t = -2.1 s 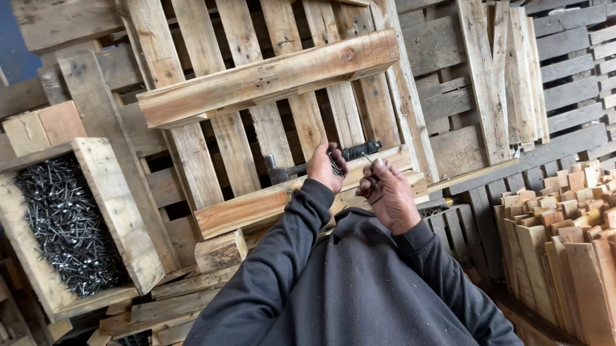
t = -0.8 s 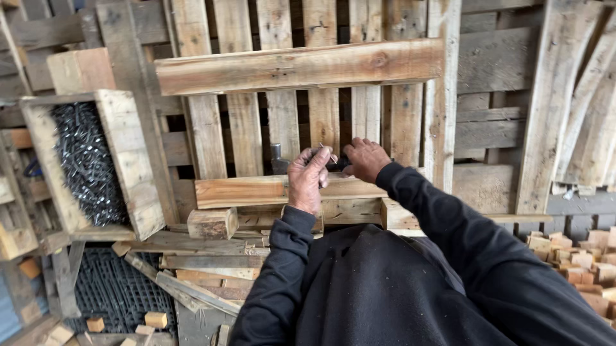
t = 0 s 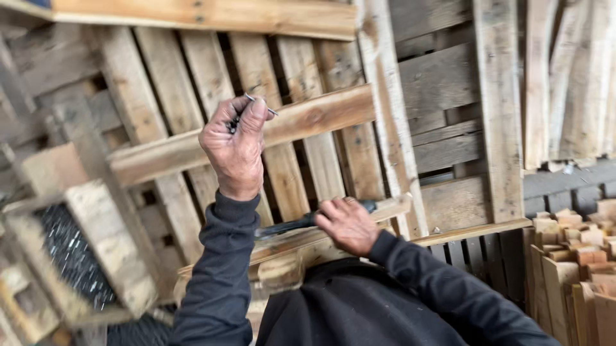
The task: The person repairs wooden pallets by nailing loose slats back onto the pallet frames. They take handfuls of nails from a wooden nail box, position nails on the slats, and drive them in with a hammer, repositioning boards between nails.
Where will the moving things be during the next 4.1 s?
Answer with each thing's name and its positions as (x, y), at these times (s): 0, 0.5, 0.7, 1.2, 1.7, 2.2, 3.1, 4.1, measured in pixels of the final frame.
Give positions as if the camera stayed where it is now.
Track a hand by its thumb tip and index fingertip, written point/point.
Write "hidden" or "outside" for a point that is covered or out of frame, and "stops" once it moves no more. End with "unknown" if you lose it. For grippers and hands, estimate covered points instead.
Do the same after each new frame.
claw hammer with black grip: (300, 223) (360, 198) (388, 196) (387, 183) (412, 172) (417, 162) outside (443, 147)
handful of nails: (237, 120) (295, 112) (331, 111) (338, 117) (357, 104) (361, 105) (326, 83) (325, 76)
left hand: (258, 104)/(260, 104) (315, 100)/(315, 99) (350, 108)/(345, 105) (355, 111)/(352, 110) (374, 107)/(371, 96) (377, 104)/(375, 96) (336, 66)/(337, 53) (338, 66)/(336, 73)
right hand: (329, 228)/(325, 219) (379, 237)/(385, 226) (390, 243)/(395, 233) (389, 213)/(386, 221) (402, 208)/(396, 211) (402, 195)/(399, 200) (508, 217)/(484, 200) (407, 187)/(402, 189)

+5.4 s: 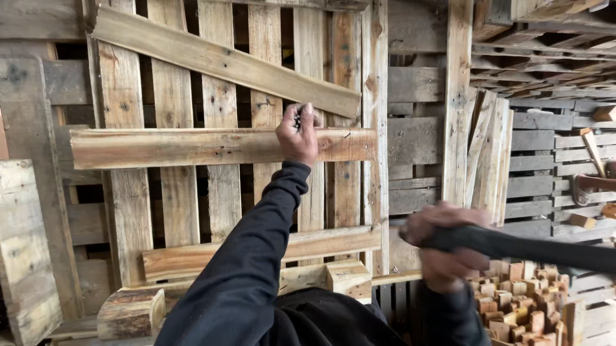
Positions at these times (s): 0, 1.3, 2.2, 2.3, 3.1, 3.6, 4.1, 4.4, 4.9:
claw hammer with black grip: (549, 252) (485, 161) (292, 165) (276, 169) (244, 179) (223, 177) (223, 176) (212, 157) (184, 134)
handful of nails: (298, 120) (300, 114) (223, 155) (211, 160) (158, 185) (104, 142) (141, 137) (138, 134) (100, 115)
left hand: (310, 106)/(314, 109) (309, 97)/(310, 104) (210, 138)/(224, 130) (199, 145)/(208, 134) (145, 167)/(152, 163) (115, 130)/(121, 131) (151, 126)/(145, 124) (148, 125)/(141, 121) (99, 100)/(107, 111)
right hand: (456, 247)/(430, 224) (433, 211)/(421, 213) (291, 198)/(290, 207) (274, 196)/(276, 206) (243, 197)/(254, 211) (222, 200)/(236, 211) (223, 202)/(237, 211) (192, 204)/(207, 201) (182, 190)/(197, 189)

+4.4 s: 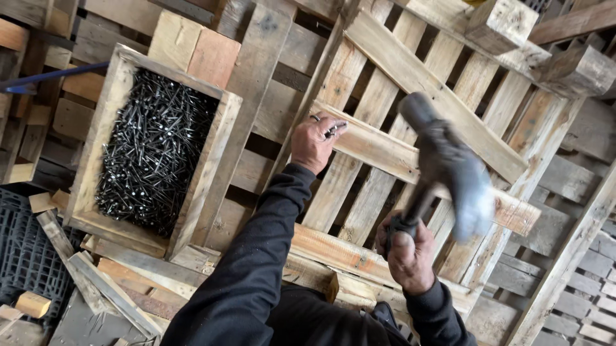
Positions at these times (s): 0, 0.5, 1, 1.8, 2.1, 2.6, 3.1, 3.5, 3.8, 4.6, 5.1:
claw hammer with black grip: (424, 192) (423, 167) (419, 165) (510, 215) (592, 232) (582, 210) (474, 155) (375, 173) (377, 181) (546, 225) (522, 231)
handful of nails: (331, 131) (296, 97) (308, 105) (292, 100) (295, 99) (290, 94) (284, 94) (295, 138) (300, 119) (277, 103) (274, 131)
left hand: (344, 127)/(341, 122) (306, 86)/(301, 94) (327, 93)/(314, 106) (300, 82)/(296, 97) (306, 82)/(289, 91) (292, 83)/(290, 85) (287, 79)/(283, 80) (291, 115)/(291, 118) (318, 112)/(316, 113) (280, 83)/(291, 91) (277, 111)/(261, 111)
right hand: (395, 226)/(384, 221) (406, 215)/(395, 211) (425, 187)/(406, 206) (452, 235)/(433, 198) (544, 224)/(500, 204) (543, 192)/(505, 180) (433, 211)/(418, 206) (379, 209)/(375, 216) (374, 206)/(376, 214) (460, 240)/(426, 207) (466, 244)/(434, 194)

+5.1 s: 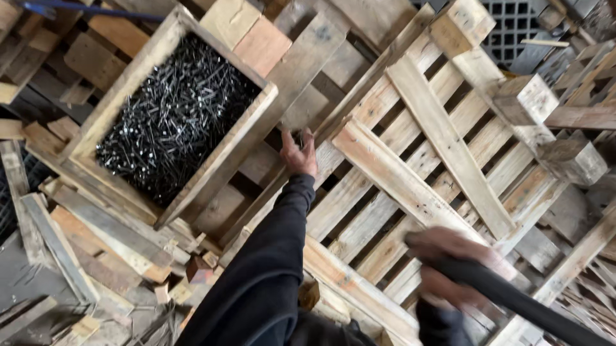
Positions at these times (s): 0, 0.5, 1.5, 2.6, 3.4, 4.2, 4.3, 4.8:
claw hammer with black grip: (520, 300) (576, 316) (381, 211) outside (472, 277) outside (460, 282) (435, 268)
handful of nails: (298, 140) (292, 138) (337, 201) (426, 200) (429, 171) (424, 165) (422, 164) (405, 210)
left hand: (307, 124)/(292, 118) (302, 121)/(298, 123) (341, 179)/(336, 188) (442, 206)/(444, 199) (438, 172)/(436, 169) (431, 166)/(433, 157) (433, 166)/(431, 161) (412, 190)/(410, 191)
right hand: (467, 298)/(445, 245) (520, 278)/(484, 245) (382, 234)/(375, 241) outside (457, 303)/(444, 309) outside/(532, 340) (463, 294)/(444, 296) (427, 289)/(422, 300)

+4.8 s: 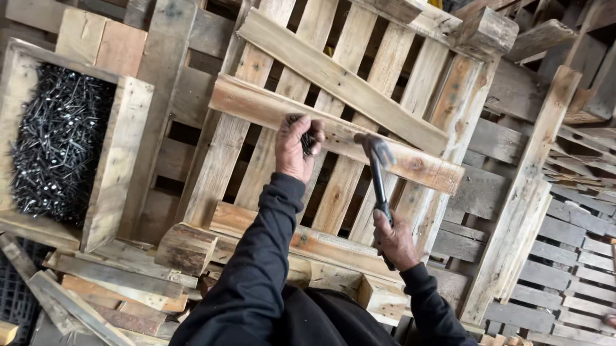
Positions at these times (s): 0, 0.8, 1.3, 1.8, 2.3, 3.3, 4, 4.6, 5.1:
claw hammer with black grip: (379, 190) (381, 201) (368, 198) (374, 196) (360, 189) (386, 179) (547, 232) (362, 184) (369, 215)
handful of nails: (308, 140) (312, 160) (309, 149) (315, 134) (317, 140) (297, 87) (291, 87) (282, 79) hidden
left hand: (304, 117)/(306, 120) (313, 142)/(309, 140) (310, 132)/(316, 135) (334, 134)/(332, 125) (335, 136)/(334, 131) (303, 71)/(302, 72) (296, 68)/(297, 71) (292, 60)/(293, 57) (275, 226)/(272, 206)
right hand: (375, 213)/(378, 227) (373, 227)/(367, 236) (361, 217)/(361, 230) (367, 216)/(363, 224) (360, 219)/(359, 229) (392, 212)/(383, 224) (511, 268)/(466, 222) (368, 209)/(372, 215) (410, 242)/(411, 236)

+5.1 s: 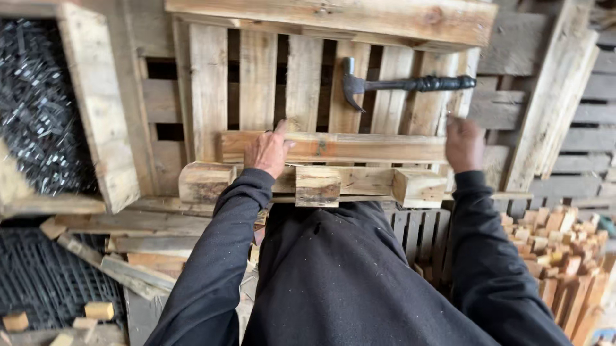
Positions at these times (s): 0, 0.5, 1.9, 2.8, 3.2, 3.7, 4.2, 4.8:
claw hammer with black grip: (399, 85) (399, 85) (399, 85) (399, 85) (399, 85) (389, 94) (447, 104) (470, 279)
handful of nails: hidden hidden hidden hidden hidden (349, 145) (364, 178) (414, 282)
orange-tinted wooden slat: (337, 148) (339, 156) (305, 187) (297, 192) (303, 202) (313, 199) stops
left hand: (295, 141)/(286, 123) (288, 156)/(266, 152) (385, 197)/(379, 162) (389, 208)/(387, 174) (407, 232)/(399, 183) (352, 116)/(366, 130) (373, 153)/(380, 152) (430, 265)/(425, 268)
right hand: (447, 116)/(447, 110) (466, 138)/(462, 140) (420, 204)/(423, 190) (420, 211)/(419, 204) (429, 216)/(431, 209) (398, 101)/(403, 81) (453, 148)/(456, 141) (424, 280)/(422, 278)

